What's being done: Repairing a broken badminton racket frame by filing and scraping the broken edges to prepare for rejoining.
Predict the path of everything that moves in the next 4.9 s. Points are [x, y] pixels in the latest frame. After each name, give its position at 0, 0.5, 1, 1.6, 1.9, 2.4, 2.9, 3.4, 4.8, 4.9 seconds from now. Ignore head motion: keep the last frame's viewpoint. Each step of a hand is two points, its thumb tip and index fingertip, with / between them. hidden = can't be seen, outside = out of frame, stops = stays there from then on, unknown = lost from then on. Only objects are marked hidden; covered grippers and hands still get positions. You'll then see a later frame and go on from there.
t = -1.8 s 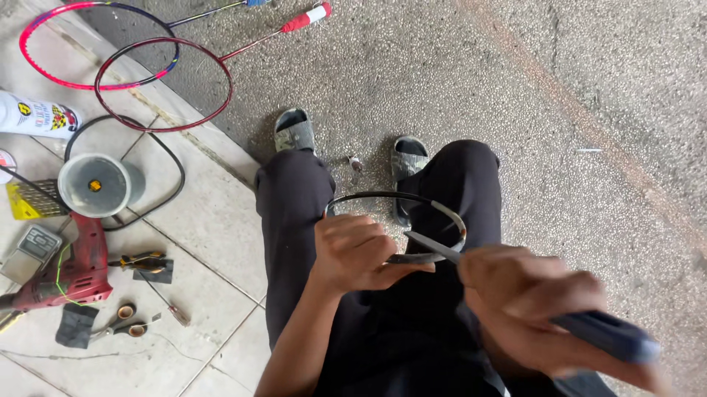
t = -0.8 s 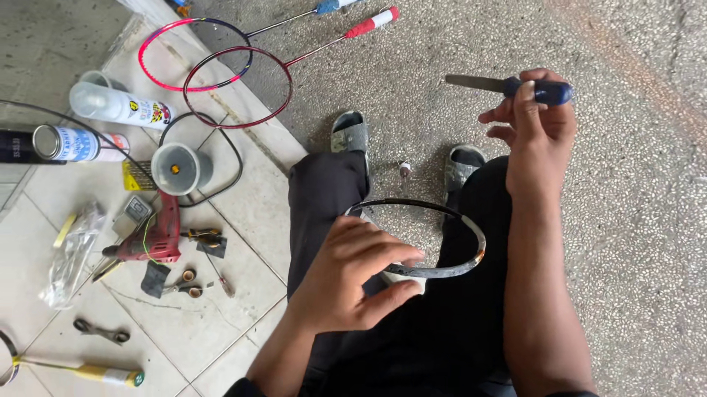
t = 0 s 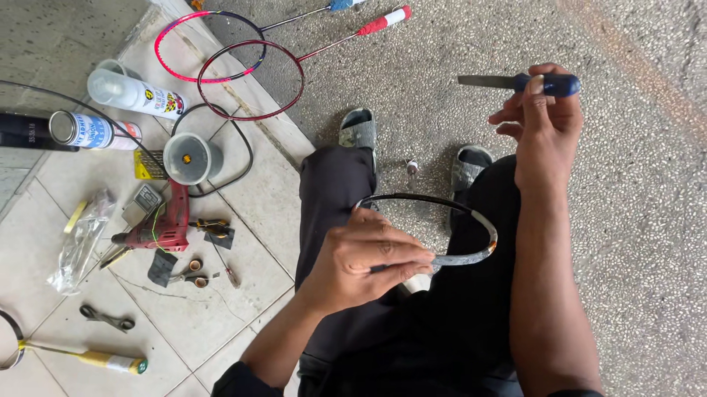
black and orange badminton racket: [444, 260] [428, 260] [428, 260] [428, 260] [428, 260] [424, 265] [459, 183] [440, 205] [314, 171] [296, 119]
metal file with blue handle: [519, 83] [518, 88] [521, 86] [509, 96] [508, 103] [354, 159] [372, 102] [354, 117] [476, 162] [553, 173]
left hand: [427, 266]/[430, 259] [399, 164]/[398, 145] [423, 161]/[420, 160] [390, 171]/[402, 222] [439, 160]/[457, 128] [383, 193]/[396, 225] [402, 104]/[404, 108] [383, 125]/[391, 133] [85, 152]/[151, 125] [96, 152]/[161, 89]
right hand: [535, 78]/[528, 74] [531, 82]/[525, 78] [530, 83]/[526, 81] [555, 88]/[523, 102] [515, 151]/[528, 124] [569, 240]/[545, 228] [467, 239]/[497, 238] [610, 178]/[627, 151] [393, 188]/[403, 176] [407, 179]/[415, 184]

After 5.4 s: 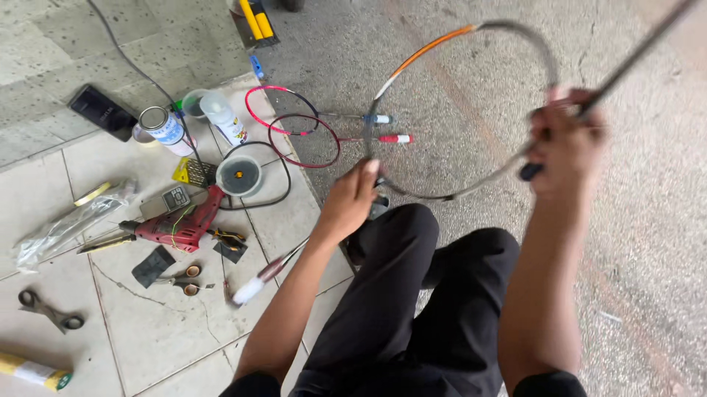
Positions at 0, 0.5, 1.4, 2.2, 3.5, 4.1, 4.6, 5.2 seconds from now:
black and orange badminton racket: [425, 196] [360, 193] [320, 266] [328, 242] [342, 217] [333, 213] stops
metal file with blue handle: [608, 86] [428, 147] [360, 216] [362, 198] [365, 198] [339, 200] [339, 196] [336, 193]
left hand: [371, 165]/[383, 176] [327, 180]/[327, 189] [286, 298]/[283, 308] [305, 214]/[306, 203] [319, 198]/[319, 196] [317, 193]/[318, 194] [322, 191]/[321, 192] [327, 189]/[322, 190]
right hand: [554, 88]/[564, 101] [393, 159]/[397, 148] [357, 227]/[359, 224] [368, 212]/[370, 205] [374, 213]/[370, 202] [348, 208]/[346, 203] [346, 201]/[346, 196] [346, 198]/[343, 194]

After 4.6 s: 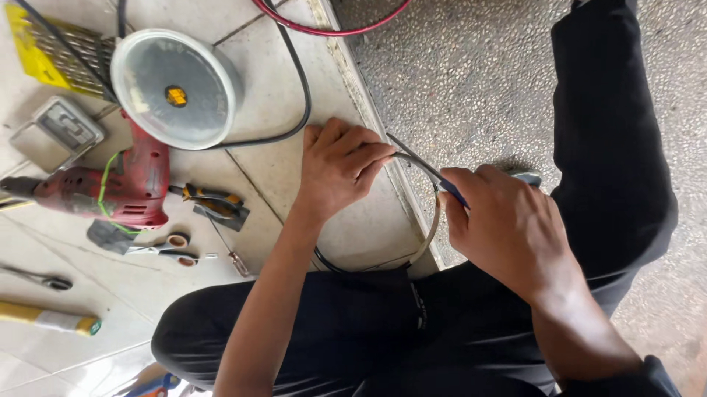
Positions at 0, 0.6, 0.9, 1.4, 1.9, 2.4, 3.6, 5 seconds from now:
metal file with blue handle: [431, 172] [427, 164] [421, 159] [427, 161] [411, 149] [418, 155] [423, 153] [431, 155]
left hand: [392, 147]/[389, 154] [405, 146]/[391, 148] [405, 147]/[386, 149] [403, 146]/[395, 146] [405, 150]/[394, 149] [404, 151]/[393, 149] [414, 149]/[393, 146] [414, 147]/[392, 147]
right hand: [449, 197]/[446, 172] [449, 191]/[442, 174] [444, 185]/[436, 170] [453, 186]/[451, 177] [443, 182]/[437, 174] [449, 194]/[443, 181] [450, 181]/[441, 165] [453, 185]/[448, 170]

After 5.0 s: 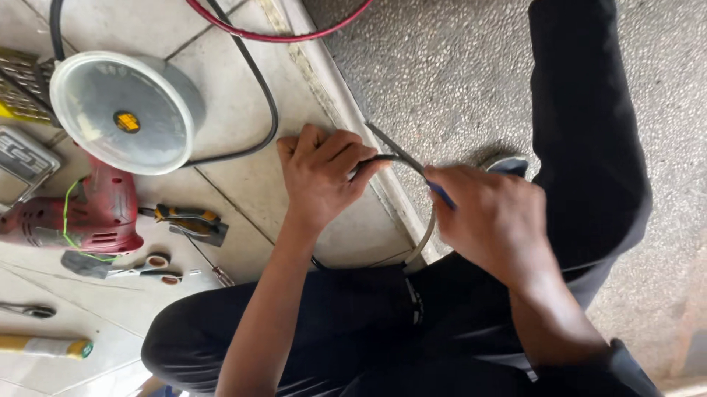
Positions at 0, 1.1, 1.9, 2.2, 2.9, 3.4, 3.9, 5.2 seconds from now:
black and orange badminton racket: [398, 160] [400, 163] [389, 163] [386, 162] [382, 163] [392, 163] [399, 165] [401, 168]
metal file with blue handle: [411, 162] [417, 166] [414, 169] [402, 163] [384, 153] [402, 162] [418, 171] [407, 165]
right hand: [435, 192]/[429, 177] [439, 199]/[431, 184] [439, 197]/[425, 183] [431, 192]/[421, 180] [423, 184]/[417, 178] [435, 197]/[420, 181] stops

